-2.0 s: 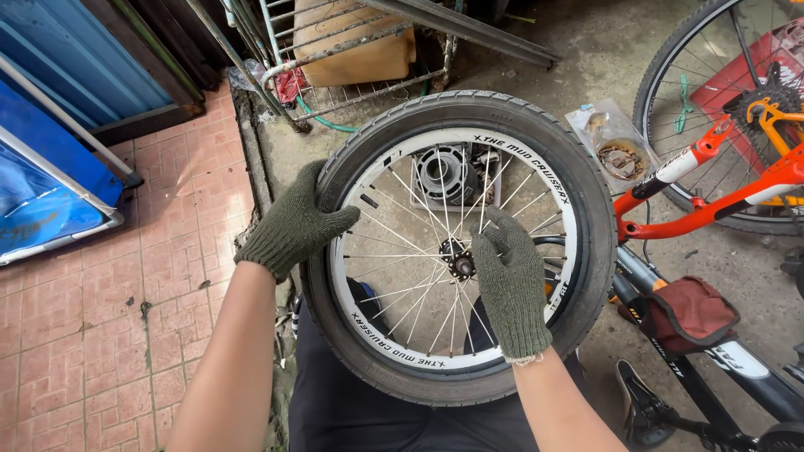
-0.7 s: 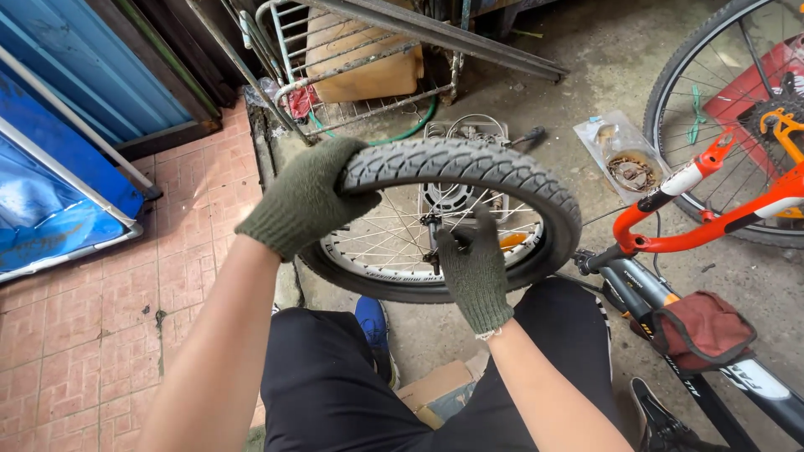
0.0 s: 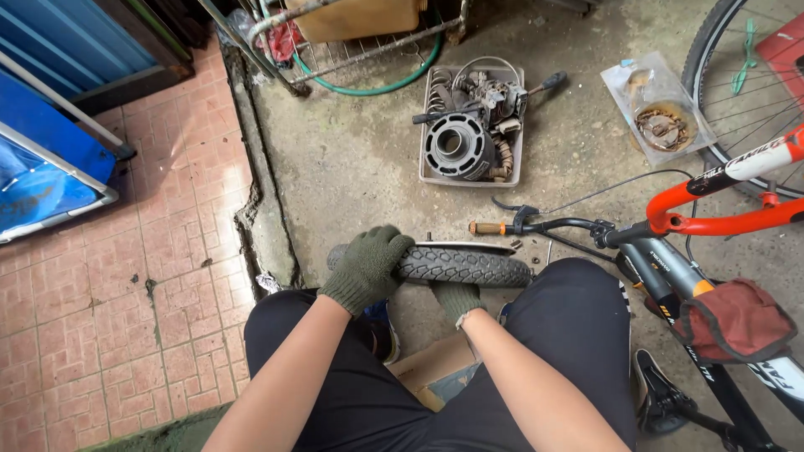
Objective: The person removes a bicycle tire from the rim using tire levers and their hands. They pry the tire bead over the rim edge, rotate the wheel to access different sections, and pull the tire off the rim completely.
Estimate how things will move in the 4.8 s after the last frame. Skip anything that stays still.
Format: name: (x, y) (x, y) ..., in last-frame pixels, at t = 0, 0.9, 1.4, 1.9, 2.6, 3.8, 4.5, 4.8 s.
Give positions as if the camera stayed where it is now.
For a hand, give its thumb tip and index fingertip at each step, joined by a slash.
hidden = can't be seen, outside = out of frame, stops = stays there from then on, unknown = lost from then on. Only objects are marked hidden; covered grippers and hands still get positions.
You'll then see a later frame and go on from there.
small bicycle wheel with black tire and white rim: (427, 266) (444, 244) (459, 232) (445, 237) (430, 260) (438, 268) stops
screwdriver with orange and gray handle: hidden (544, 284) (546, 298) (542, 297) (485, 297) (481, 276) (465, 291) (490, 277)
left hand: (401, 273)/(411, 243) (450, 231)/(450, 194) (452, 244)/(452, 207) (429, 234)/(430, 196) (421, 241)/(420, 205) (432, 254)/(433, 211) (423, 253)/(434, 213) (421, 255)/(433, 214)
right hand: (422, 283)/(431, 275) (516, 311)/(522, 313) (531, 323)/(545, 327) (532, 313)/(535, 322) (506, 328)/(509, 316) (468, 285)/(483, 273) (451, 284)/(463, 264) (487, 273)/(492, 260)

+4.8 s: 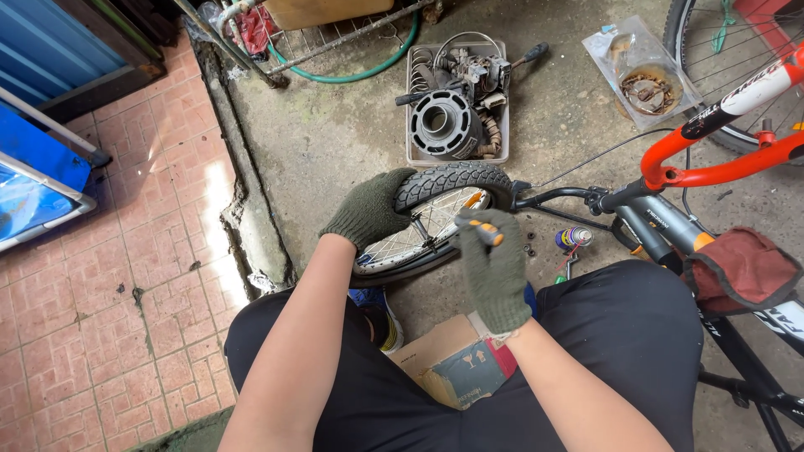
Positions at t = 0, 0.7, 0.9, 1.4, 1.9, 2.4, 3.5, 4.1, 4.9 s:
screwdriver with orange and gray handle: (467, 223) (485, 229) (492, 220) (483, 219) (490, 211) (490, 205) (498, 228) (502, 218) (501, 225)
left hand: (403, 217)/(413, 175) (411, 218)/(405, 184) (416, 215)/(401, 189) (398, 207)/(400, 168) (411, 221)/(408, 186) (424, 206)/(432, 173) (424, 202)/(422, 176) (428, 215)/(424, 181) (424, 209)/(432, 176)
right hand: (464, 221)/(469, 210) (475, 230)/(490, 219) (483, 220)/(501, 210) (486, 229)/(504, 219) (484, 207)/(509, 200) (492, 201)/(505, 187) (493, 226)/(505, 220) (497, 218)/(506, 213) (499, 240)/(503, 222)

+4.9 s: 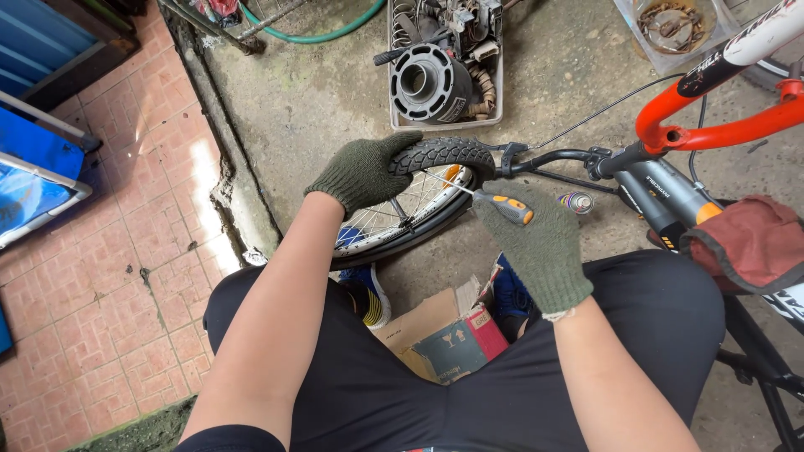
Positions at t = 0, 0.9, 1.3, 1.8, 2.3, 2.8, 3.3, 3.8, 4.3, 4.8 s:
small bicycle wheel with black tire and white rim: (403, 206) (395, 205) (398, 202) (393, 195) (395, 207) (396, 215) (390, 209) (388, 209) (378, 209) (388, 206)
screwdriver with orange and gray handle: (479, 196) (473, 190) (464, 193) (456, 205) (436, 224) (406, 236) (424, 230) (425, 245) (471, 244) (453, 239)
left hand: (404, 178)/(413, 139) (404, 164)/(405, 145) (412, 170)/(402, 152) (416, 162)/(414, 142) (379, 192)/(381, 165) (387, 209)/(379, 174) (376, 200)/(390, 167) (396, 199)/(402, 159) (407, 198)/(413, 156) (413, 184)/(409, 147)
right hand: (479, 212)/(485, 191) (468, 202)/(478, 187) (458, 214)/(468, 190) (438, 222)/(454, 199) (429, 228)/(431, 204) (393, 245)/(396, 223) (399, 236)/(407, 218) (414, 270)/(422, 253) (466, 270)/(474, 235) (437, 261)/(451, 240)

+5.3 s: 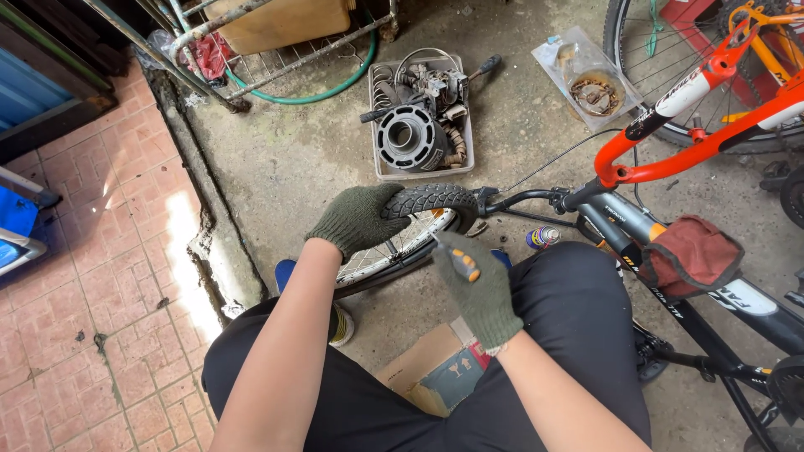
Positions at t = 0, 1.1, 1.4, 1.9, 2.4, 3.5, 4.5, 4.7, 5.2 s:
small bicycle wheel with black tire and white rim: (389, 240) (371, 242) (370, 243) (368, 244) (368, 247) (379, 242) (371, 243) stops
screwdriver with orange and gray handle: (451, 251) (435, 246) (447, 257) (453, 262) (423, 265) (404, 254) (410, 257) stops
left hand: (404, 221)/(397, 195) (381, 218)/(413, 193) (377, 215)/(412, 189) (376, 214)/(406, 185) (375, 220)/(400, 187) (383, 224)/(409, 198) (375, 221)/(396, 191) stops
right hand: (432, 256)/(440, 238) (445, 264)/(432, 232) (473, 285)/(463, 254) (453, 284)/(457, 267) (438, 268)/(428, 278) (402, 253)/(399, 255) (402, 278)/(403, 263) (398, 272)/(402, 261) (406, 262)/(410, 255)

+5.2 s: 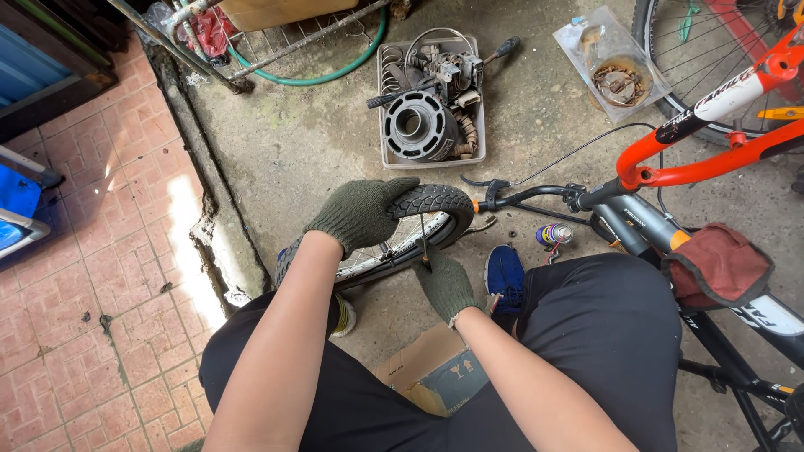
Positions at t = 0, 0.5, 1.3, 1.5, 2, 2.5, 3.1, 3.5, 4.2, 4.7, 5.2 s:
small bicycle wheel with black tire and white rim: (381, 239) (377, 233) (374, 236) (376, 237) (367, 235) (368, 236) (368, 232) (368, 233) (391, 228) stops
screwdriver with orange and gray handle: (425, 247) (428, 244) (483, 206) (465, 221) (446, 225) (442, 229) (474, 256) (454, 253) (419, 249) (417, 243) (410, 232)
left hand: (388, 211)/(413, 184) (380, 206)/(402, 178) (379, 212)/(396, 184) (380, 210)/(395, 181) (375, 207)/(392, 182) (392, 216)/(386, 188) (392, 193)/(384, 185) (389, 192)/(379, 185) (368, 218)/(363, 190) (371, 214)/(366, 184) (379, 220)/(375, 186)
right hand: (415, 256)/(420, 248) (420, 259)/(422, 232) (488, 195)/(502, 186) (475, 218)/(479, 214) (442, 225)/(456, 215) (427, 227)/(441, 215) (473, 279)/(476, 273) (472, 295)/(488, 272) (423, 272)/(426, 267) (418, 259)/(418, 251) (411, 246)/(408, 233)

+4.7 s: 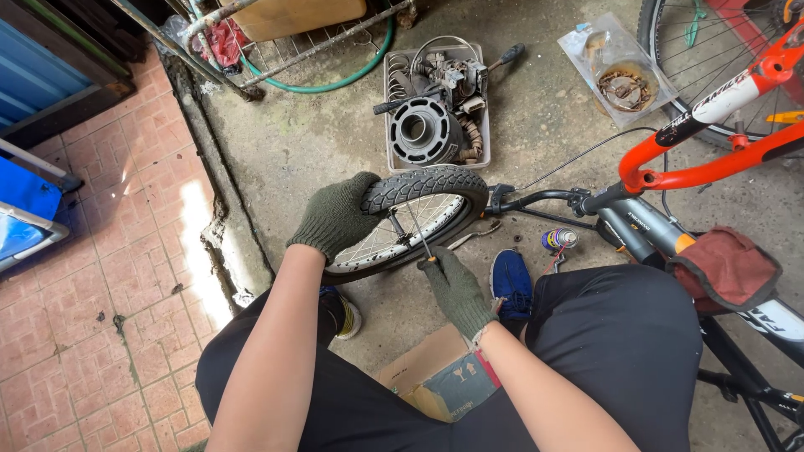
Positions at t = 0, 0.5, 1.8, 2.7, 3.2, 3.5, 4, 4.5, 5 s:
screwdriver with orange and gray handle: (425, 245) (418, 235) (458, 232) (432, 248) (415, 252) (415, 256) (402, 250) stops
left hand: (379, 216)/(374, 187) (387, 223)/(383, 189) (386, 222)/(389, 195) (392, 205)/(382, 170) (395, 209)/(384, 178) (394, 208)/(382, 177) (397, 222)/(384, 173) (366, 221)/(380, 177) (385, 228)/(390, 187)
right hand: (425, 261)/(425, 254) (418, 248)/(416, 236) (448, 244)/(454, 225) (426, 261)/(434, 253) (416, 265)/(417, 263) (413, 263)/(410, 261) (392, 261)/(395, 253) (407, 263)/(399, 257) (402, 255)/(395, 249)

